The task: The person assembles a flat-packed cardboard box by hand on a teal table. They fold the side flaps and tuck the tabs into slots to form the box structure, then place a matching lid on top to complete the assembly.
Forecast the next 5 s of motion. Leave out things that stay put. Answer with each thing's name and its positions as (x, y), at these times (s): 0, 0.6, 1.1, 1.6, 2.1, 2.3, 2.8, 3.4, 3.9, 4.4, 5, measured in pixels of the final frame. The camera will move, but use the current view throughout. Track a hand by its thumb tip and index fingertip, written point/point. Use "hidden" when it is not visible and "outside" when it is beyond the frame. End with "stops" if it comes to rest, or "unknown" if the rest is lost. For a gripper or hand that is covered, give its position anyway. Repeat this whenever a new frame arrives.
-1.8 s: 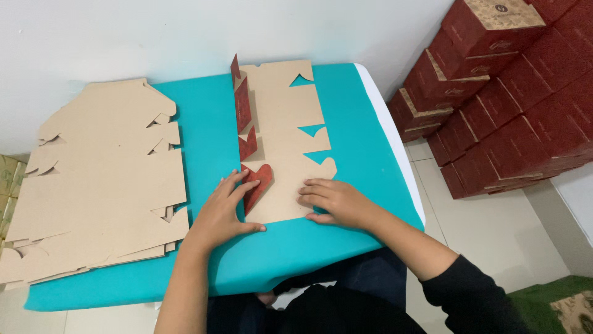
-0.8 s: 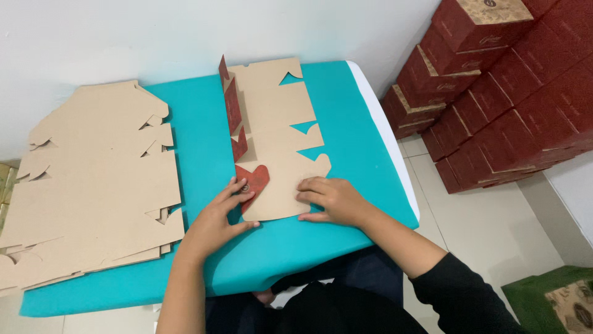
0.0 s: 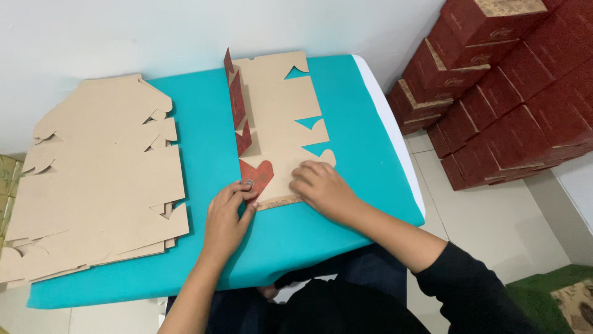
red and tan cardboard box: (277, 133) (276, 132) (279, 133) (305, 134) stops
left hand: (257, 204)/(256, 195) (254, 205)/(255, 196) (248, 207)/(256, 194) (260, 203)/(235, 181) (232, 158)/(225, 139) (231, 159)/(226, 143) (224, 175)/(230, 147) (232, 179)/(231, 156) (237, 156)/(229, 155) (231, 157)/(231, 148) (223, 175)/(237, 164)
right hand: (298, 192)/(296, 187) (300, 207)/(291, 199) (319, 190)/(311, 173) (294, 217)/(287, 200) (271, 190)/(265, 177) (268, 181)/(260, 172) (277, 166)/(269, 159) (268, 165)/(269, 160) (268, 152)/(280, 151) (265, 156)/(257, 151) (271, 162)/(259, 160)

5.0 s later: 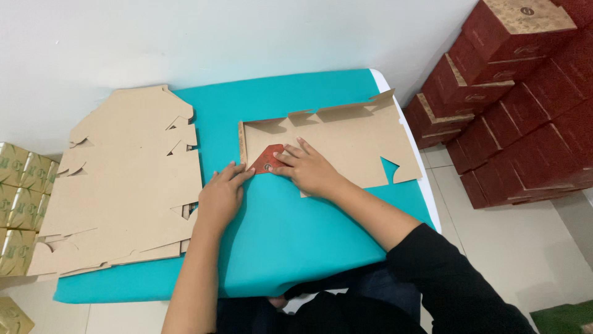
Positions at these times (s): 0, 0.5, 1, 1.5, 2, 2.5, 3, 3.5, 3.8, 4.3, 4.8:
red and tan cardboard box: (322, 145) (322, 145) (323, 146) (322, 143) (322, 142) (322, 142) (322, 141) (299, 138) stops
left hand: (240, 185)/(254, 175) (249, 187)/(253, 173) (294, 189)/(278, 161) (305, 203)/(291, 166) (309, 197)/(300, 165) (312, 199)/(299, 166) (309, 197)/(298, 165) (305, 190)/(293, 161) stops
right hand: (287, 174)/(275, 171) (309, 169)/(302, 167) (324, 197)/(319, 178) (321, 158)/(318, 158) (314, 140)/(317, 138) (318, 171)/(309, 164) (337, 171)/(324, 164) (327, 184)/(319, 157) (349, 187)/(342, 163) (357, 163)/(348, 155) (356, 172)/(355, 168)

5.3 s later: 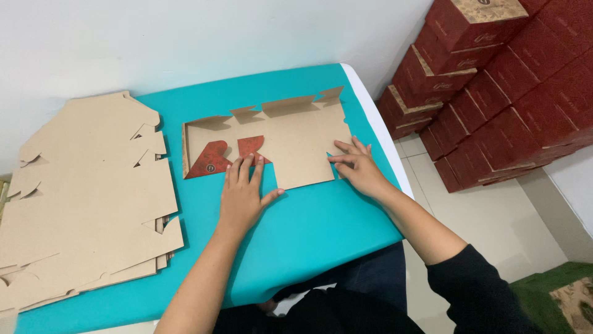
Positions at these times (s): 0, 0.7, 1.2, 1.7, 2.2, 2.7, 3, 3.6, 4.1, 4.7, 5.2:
left hand: (283, 190)/(261, 160) (283, 190)/(264, 160) (287, 193)/(269, 154) (290, 189)/(275, 160) (292, 190)/(274, 160) (290, 184)/(275, 159) (291, 185)/(275, 158) (313, 187)/(291, 154) (343, 178)/(328, 150) (343, 178)/(328, 149) (295, 142)/(284, 119)
right hand: (338, 167)/(329, 161) (328, 169)/(322, 159) (316, 137)/(324, 138) (304, 152)/(296, 144) (321, 157)/(313, 153) (367, 151)/(350, 139) (357, 159)/(350, 149) (344, 144)/(352, 130) (346, 156)/(336, 147) (359, 149)/(353, 142) (344, 139)/(348, 129)

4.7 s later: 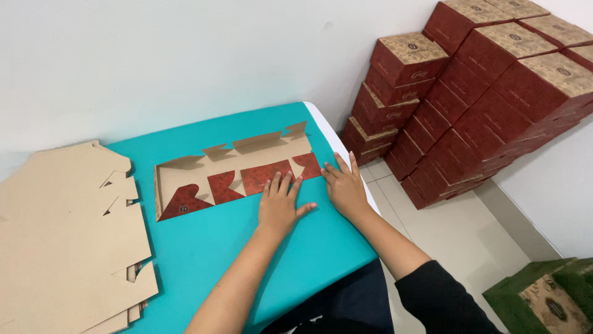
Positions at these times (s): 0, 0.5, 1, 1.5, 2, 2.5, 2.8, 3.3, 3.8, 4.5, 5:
red and tan cardboard box: (239, 171) (237, 171) (236, 171) (236, 171) (235, 170) (234, 170) (233, 170) (234, 168) (233, 163) (235, 158) (236, 158)
left hand: (316, 205)/(299, 179) (267, 176)/(254, 155) (266, 176)/(260, 170) (268, 178)/(261, 175) (265, 179)/(261, 176) (265, 178)/(261, 173) (258, 177)/(257, 172) (247, 185)/(238, 159) (242, 180)/(243, 174) (252, 176)/(253, 159) (256, 176)/(258, 155)
right hand: (327, 177)/(321, 170) (312, 169)/(316, 159) (288, 168)/(281, 161) (289, 167)/(284, 163) (287, 169)/(282, 162) (287, 169)/(278, 160) (284, 169)/(274, 164) stops

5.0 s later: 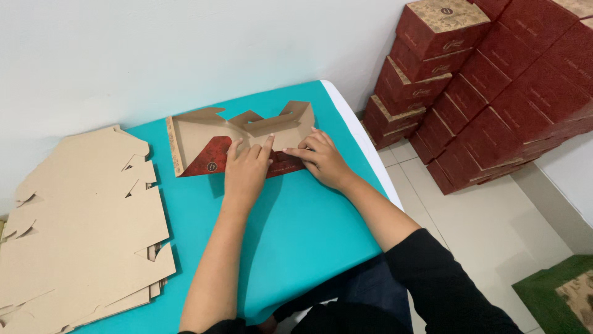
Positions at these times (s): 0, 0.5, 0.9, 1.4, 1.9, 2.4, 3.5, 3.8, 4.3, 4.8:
red and tan cardboard box: (247, 142) (248, 139) (247, 140) (247, 139) (248, 136) (250, 134) (251, 128) (240, 127) (238, 125) (235, 127)
left hand: (269, 161)/(270, 139) (266, 158)/(270, 150) (260, 161)/(266, 153) (256, 156)/(260, 159) (256, 161)/(264, 160) (259, 160)/(268, 155) (248, 168)/(259, 155) (260, 169)/(249, 158) (238, 170)/(239, 153) (247, 167)/(238, 159)
right hand: (300, 154)/(286, 151) (300, 153)/(287, 149) (300, 154)/(288, 150) (299, 154)/(287, 149) (298, 156)/(288, 149) (297, 154)/(288, 147) (305, 146)/(298, 132) (287, 169)/(273, 156) (276, 158)/(266, 142) (270, 153)/(269, 146)

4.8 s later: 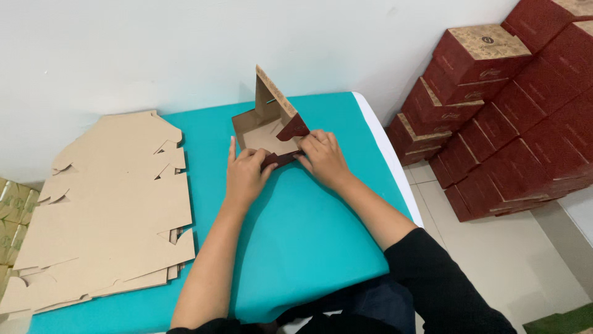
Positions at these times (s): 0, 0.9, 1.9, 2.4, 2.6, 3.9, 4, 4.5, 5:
red and tan cardboard box: (270, 126) (273, 126) (271, 127) (274, 126) (273, 126) (273, 129) (272, 129) (280, 123) (284, 124)
right hand: (299, 155)/(300, 148) (303, 154)/(306, 149) (293, 152)/(294, 144) (304, 145)/(296, 141) (304, 146)/(296, 145) (298, 153)/(301, 151) (297, 154)/(301, 153) (305, 154)/(299, 143) (302, 151)/(298, 148)

